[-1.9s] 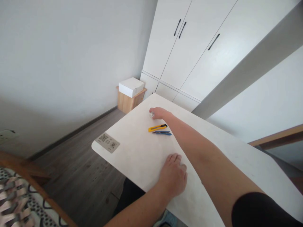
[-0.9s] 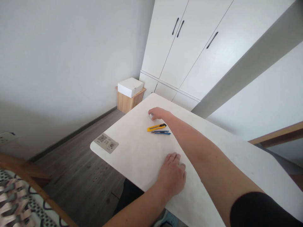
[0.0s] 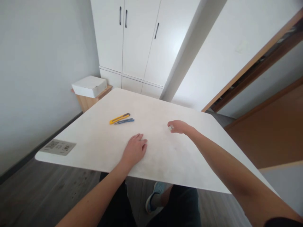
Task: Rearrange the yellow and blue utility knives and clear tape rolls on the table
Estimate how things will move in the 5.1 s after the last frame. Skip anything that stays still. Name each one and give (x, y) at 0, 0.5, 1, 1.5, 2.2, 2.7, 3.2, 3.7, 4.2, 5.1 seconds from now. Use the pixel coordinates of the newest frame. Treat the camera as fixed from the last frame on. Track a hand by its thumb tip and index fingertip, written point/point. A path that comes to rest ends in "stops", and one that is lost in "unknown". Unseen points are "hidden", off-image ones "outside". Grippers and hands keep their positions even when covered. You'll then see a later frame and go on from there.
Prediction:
yellow utility knife: (120, 118) (120, 118) (120, 118) (120, 118) (120, 118) (120, 118) (120, 118) (118, 118) (200, 141) (219, 151)
clear tape roll: (171, 127) (170, 132) (171, 132) (181, 131) (211, 138) (212, 137) stops
right hand: (172, 131)/(168, 127) (174, 137)/(169, 131) (174, 138)/(169, 132) (185, 136)/(180, 131) (213, 143)/(208, 138) (212, 142)/(211, 133) (138, 124)/(136, 125) (122, 116)/(121, 116) (204, 143)/(198, 141) (169, 132)/(165, 131)

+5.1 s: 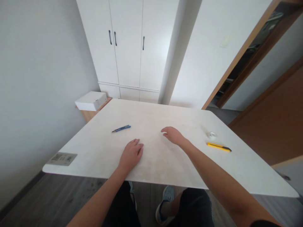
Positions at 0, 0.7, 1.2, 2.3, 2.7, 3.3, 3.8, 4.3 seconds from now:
blue utility knife: (122, 129) (135, 131) (225, 155) (229, 157) stops
right hand: (164, 134)/(161, 133) (139, 131)/(138, 131) (231, 159)/(224, 155) (181, 153)/(182, 144) (182, 153)/(182, 144) (182, 153)/(182, 144) (181, 153)/(182, 144) (191, 151)/(186, 148)

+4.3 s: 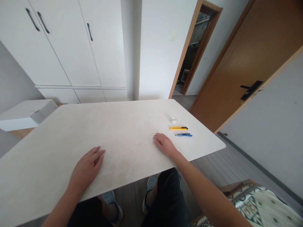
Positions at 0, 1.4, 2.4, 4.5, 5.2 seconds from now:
yellow utility knife: (178, 128) (175, 115) (46, 133) (71, 130) (71, 130)
blue utility knife: (184, 135) (177, 117) (48, 133) (79, 128) (79, 128)
clear tape roll: (173, 120) (173, 119) (45, 151) (38, 152) (42, 152)
left hand: (102, 156)/(104, 151) (102, 155)/(104, 151) (98, 156)/(103, 153) (97, 154)/(101, 145) (101, 154)/(104, 149)
right hand: (155, 140)/(152, 138) (172, 120)/(177, 115) (37, 141)/(53, 137) (39, 160)/(38, 150) (156, 141)/(157, 133)

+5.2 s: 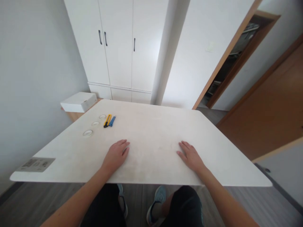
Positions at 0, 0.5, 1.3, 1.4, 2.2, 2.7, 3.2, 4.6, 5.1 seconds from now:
clear tape roll: (88, 133) (88, 133) (88, 133) (88, 133) (88, 133) (87, 132) (95, 122) (102, 115) (101, 116)
clear tape roll: (96, 124) (96, 124) (96, 124) (96, 124) (96, 124) (95, 124) (95, 124) (102, 116) hidden
right hand: (178, 151)/(179, 143) (177, 153)/(179, 144) (177, 153)/(179, 144) (177, 153)/(178, 143) (169, 146)/(169, 142) (83, 136)/(85, 129) (95, 124)/(93, 121) (103, 116)/(99, 114) unknown

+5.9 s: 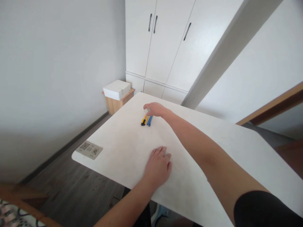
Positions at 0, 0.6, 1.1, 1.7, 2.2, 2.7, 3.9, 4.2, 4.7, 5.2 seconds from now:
yellow utility knife: (145, 120) (145, 120) (145, 120) (145, 120) (145, 120) (145, 120) (145, 120) (145, 120) (143, 121) (169, 137)
clear tape roll: (147, 111) (206, 160) (202, 158) (201, 158) (281, 178) hidden (283, 183) stops
right hand: (149, 115)/(145, 110) (208, 165)/(201, 155) (204, 165)/(196, 155) (204, 165)/(197, 155) (283, 187)/(273, 175) unknown

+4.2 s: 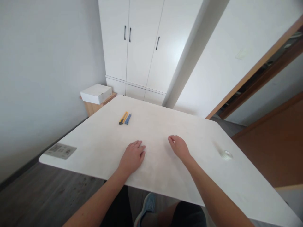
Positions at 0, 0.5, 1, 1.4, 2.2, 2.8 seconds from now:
yellow utility knife: (124, 118) (122, 120) (144, 131) (230, 168) (233, 168) (233, 168)
right hand: (169, 138)/(167, 139) (120, 118)/(123, 118) (148, 134)/(149, 135) (236, 172)/(230, 170) (171, 138)/(169, 140) (129, 120)/(130, 121)

